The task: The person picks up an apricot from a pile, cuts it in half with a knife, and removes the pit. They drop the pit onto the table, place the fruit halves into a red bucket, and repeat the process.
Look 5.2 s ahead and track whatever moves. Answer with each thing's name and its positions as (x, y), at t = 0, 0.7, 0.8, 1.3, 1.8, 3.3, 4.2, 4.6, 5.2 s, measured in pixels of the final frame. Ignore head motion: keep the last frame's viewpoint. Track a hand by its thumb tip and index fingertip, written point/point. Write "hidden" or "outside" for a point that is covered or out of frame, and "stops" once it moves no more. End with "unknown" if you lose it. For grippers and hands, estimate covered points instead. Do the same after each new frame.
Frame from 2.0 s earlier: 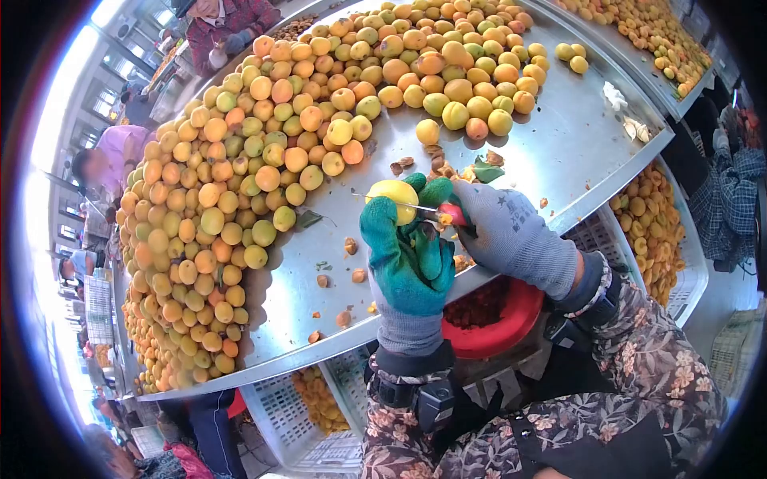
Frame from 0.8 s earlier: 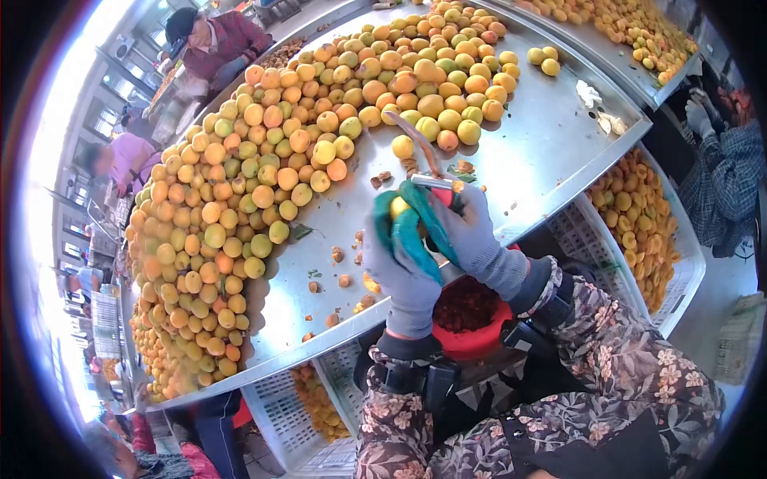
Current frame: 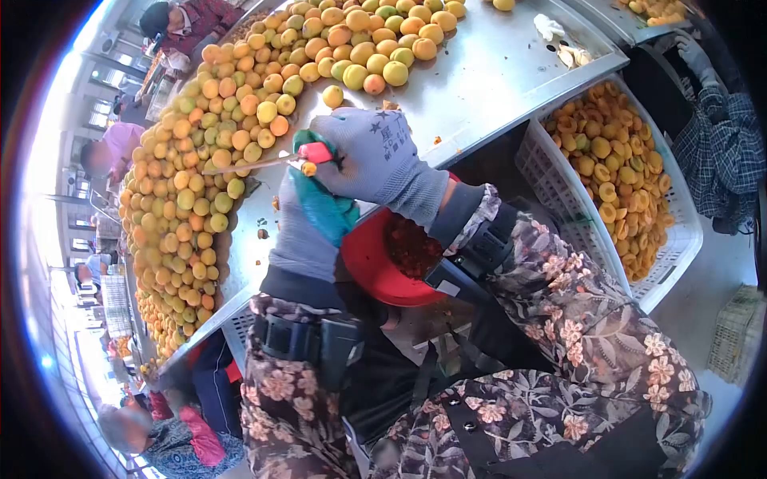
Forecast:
red-handled curved knife: (302, 157) (284, 152) (317, 133) (267, 122) (271, 130) (318, 99) (312, 114) (328, 123) (286, 106)
yellow apricot: (279, 173) (276, 187) (288, 191) (301, 196) (303, 197) (292, 184) (282, 179) (303, 183) (307, 189)
left hand: (306, 139)/(332, 134) (262, 179)/(281, 157) (262, 181)/(285, 160) (334, 198)/(281, 170) (313, 190)/(298, 169) (298, 169)/(287, 159) (323, 166)/(301, 147) (333, 172)/(300, 147) (322, 167)/(301, 150)
right hand: (311, 156)/(323, 143) (279, 178)/(273, 162) (292, 157)/(288, 143) (254, 139)/(243, 133) (256, 178)/(256, 158) (284, 110)/(278, 118) (276, 133)/(270, 131) (287, 145)/(286, 138) (268, 155)/(255, 119)

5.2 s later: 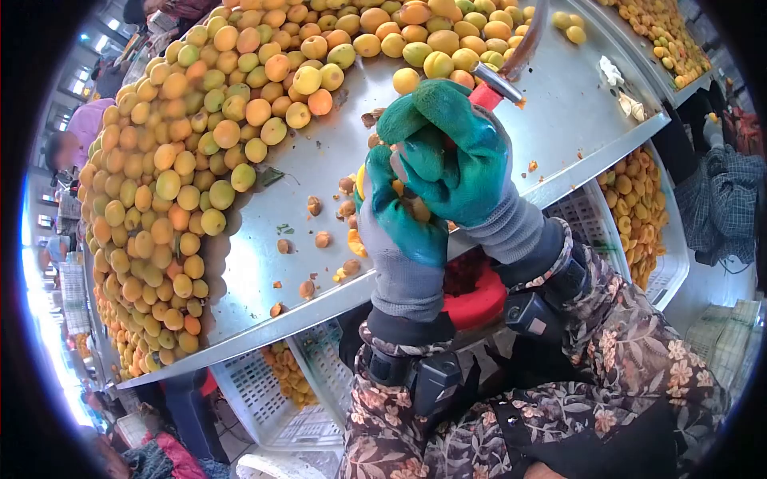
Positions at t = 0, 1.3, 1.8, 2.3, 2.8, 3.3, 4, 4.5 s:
red-handled curved knife: (495, 86) (482, 120) (476, 103) (409, 152) (454, 80) (429, 137) (415, 207) (411, 202)
yellow apricot: (404, 201) hidden (354, 182) (296, 238) hidden hidden hidden hidden
orange-red apricot: (461, 80) (461, 80) (461, 80) (461, 80) (423, 136) (385, 193) (386, 221) (391, 227)
left hand: (434, 176)/(402, 144) (374, 159)/(380, 145) (337, 170)/(326, 146) (317, 210)/(268, 189) (265, 302)/(223, 276) (393, 228)/(339, 162) (405, 232)/(364, 174) (390, 232)/(365, 193)
right hand: (407, 145)/(422, 79) (428, 151)/(417, 115) (423, 118)/(410, 102) (409, 161)/(414, 133) (466, 87)/(466, 76) (418, 208)/(396, 172) (417, 227)/(394, 169) (418, 216)/(399, 175)

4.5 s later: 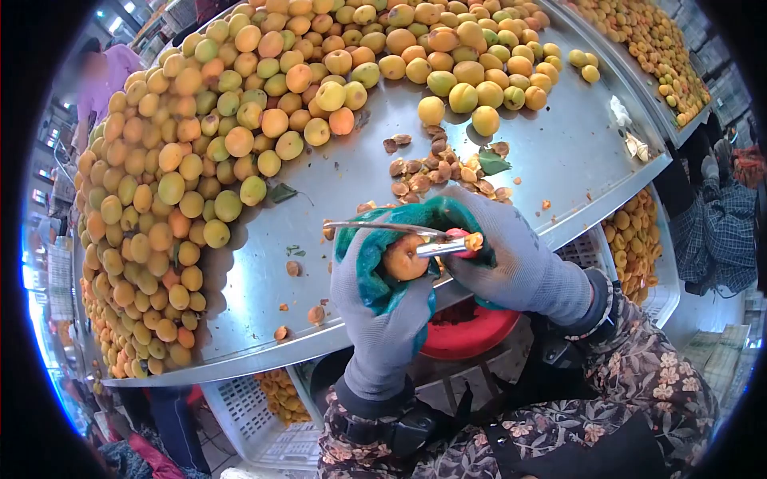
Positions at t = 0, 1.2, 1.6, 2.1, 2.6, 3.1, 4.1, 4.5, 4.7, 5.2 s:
red-handled curved knife: (446, 241) (463, 169) (448, 234) (460, 236) (449, 237) (466, 234) (459, 234) (456, 224) (458, 224) (510, 207)
orange-red apricot: (405, 256) (377, 253) (366, 230) (369, 237) (368, 241) (387, 235) (398, 229) (403, 213) (385, 209) (428, 213)
left hand: (423, 268)/(404, 229) (407, 260)/(376, 220) (396, 259)/(351, 202) (388, 255)/(344, 214) (370, 254)/(348, 216) (397, 250)/(380, 195) (411, 256)/(376, 192) (419, 232)/(406, 184) (362, 217)/(413, 177) (426, 233)/(431, 203)
right hand: (451, 254)/(436, 213) (473, 184)/(471, 134) (455, 240)/(446, 204) (472, 241)/(459, 208) (471, 241)/(461, 214) (494, 238)/(486, 208) (461, 242)/(459, 203) (465, 234)/(462, 199) (471, 234)/(466, 198) (486, 236)/(464, 172)

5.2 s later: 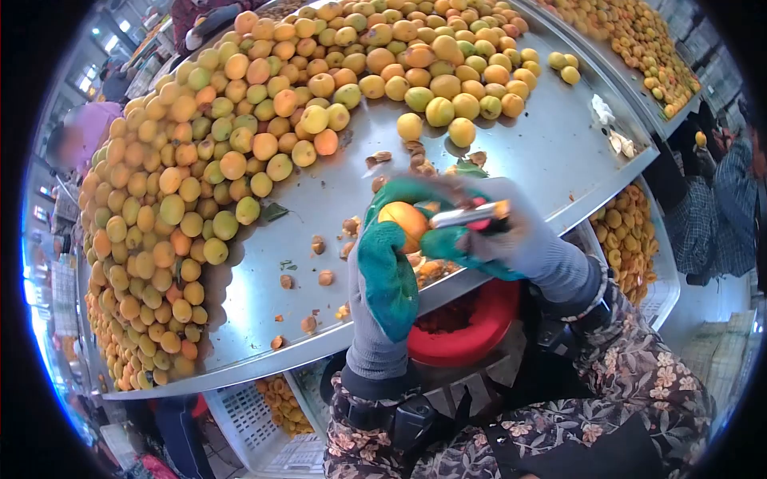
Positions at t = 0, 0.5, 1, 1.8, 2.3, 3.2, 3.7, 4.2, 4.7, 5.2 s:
red-handled curved knife: (470, 214) (443, 278) (413, 275) (554, 149) (510, 133) (461, 129) (440, 231) (424, 244) (421, 252) (415, 201)
orange-red apricot: (403, 225) (407, 247) (375, 239) (416, 246) (413, 239) hidden hidden hidden hidden hidden
yellow apricot: (461, 132) (461, 132) (461, 132) hidden hidden (456, 131) (382, 249) (383, 254) (394, 261) (379, 246)
left hand: (394, 243)/(399, 215) (435, 255)/(388, 211) (419, 258)/(354, 212) (401, 230)/(408, 201) (395, 212)/(406, 193) (213, 359)/(210, 350) (409, 269)/(392, 220) (410, 274)/(384, 225) (416, 274)/(390, 233) (402, 246)/(369, 224)
right hand: (447, 243)/(425, 185) (427, 283)/(401, 214) (415, 286)/(391, 223) (476, 156)/(453, 118) (465, 134)/(430, 112) (471, 140)/(467, 115) (415, 268)/(396, 195) (424, 258)/(411, 177) (417, 265)/(409, 226) (428, 207)/(428, 164)

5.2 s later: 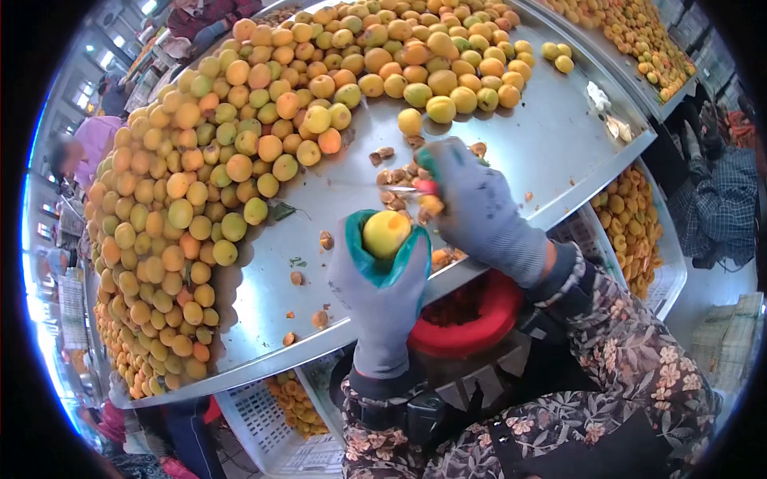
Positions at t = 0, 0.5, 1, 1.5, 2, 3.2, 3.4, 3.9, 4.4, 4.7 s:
red-handled curved knife: (418, 190) (459, 227) (473, 234) (465, 237) (444, 232) (437, 226) (434, 225) (417, 229) (398, 224) (464, 190)
yellow apricot: (386, 234) (391, 242) (399, 259) (392, 252) (374, 248) (393, 223) (395, 219) (379, 209) (338, 216) (398, 203)
left hand: (408, 233)/(375, 213) (421, 260)/(401, 207) (438, 268)/(426, 227) (419, 268)/(410, 224) (401, 261)/(361, 211) (394, 235)/(369, 191) (404, 235)/(372, 191) (379, 227)/(373, 181) (300, 225)/(341, 194) (385, 209)/(386, 174)
right hand: (431, 196)/(429, 154) (463, 231)/(445, 205) (465, 244)/(447, 212) (471, 243)/(447, 210) (457, 226)/(445, 211) (447, 233)/(440, 208) (443, 230)/(435, 205) (422, 238)/(416, 205) (415, 227)/(410, 203) (437, 193)/(419, 171)

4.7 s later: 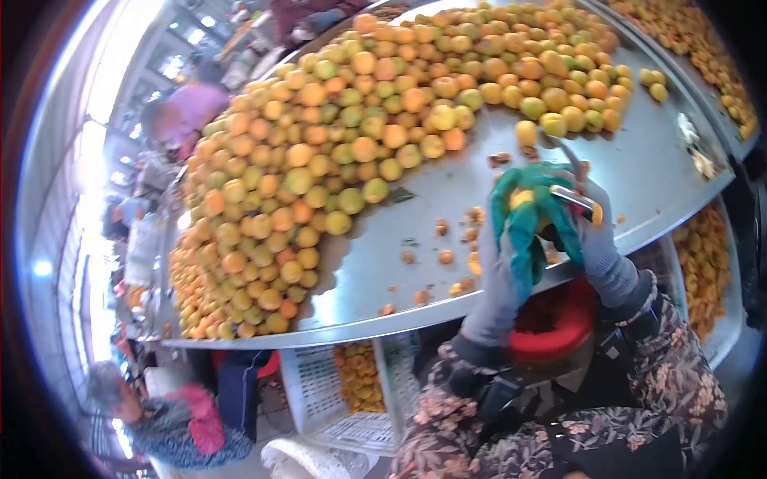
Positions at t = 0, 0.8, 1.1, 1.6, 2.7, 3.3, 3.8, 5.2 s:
red-handled curved knife: (576, 199) (570, 177) (575, 190) (584, 178) (617, 159) (598, 139) (589, 143) (581, 149)
yellow apricot: (523, 201) hidden hidden (511, 194) (531, 239) (532, 234) (531, 235) hidden
left hand: (512, 204)/(512, 175) (543, 192)/(531, 187) (535, 183)/(549, 183) (479, 186)/(516, 174) (540, 223)/(530, 204) (513, 199)/(538, 200) (509, 193)/(531, 193) (328, 325)/(298, 301)
right hand: (556, 198)/(543, 177) (561, 182)/(552, 176) (569, 198)/(567, 183) (557, 187)/(557, 160) (574, 164)/(551, 137) (542, 171)/(539, 133) (545, 167)/(537, 135) (567, 159)/(569, 138)

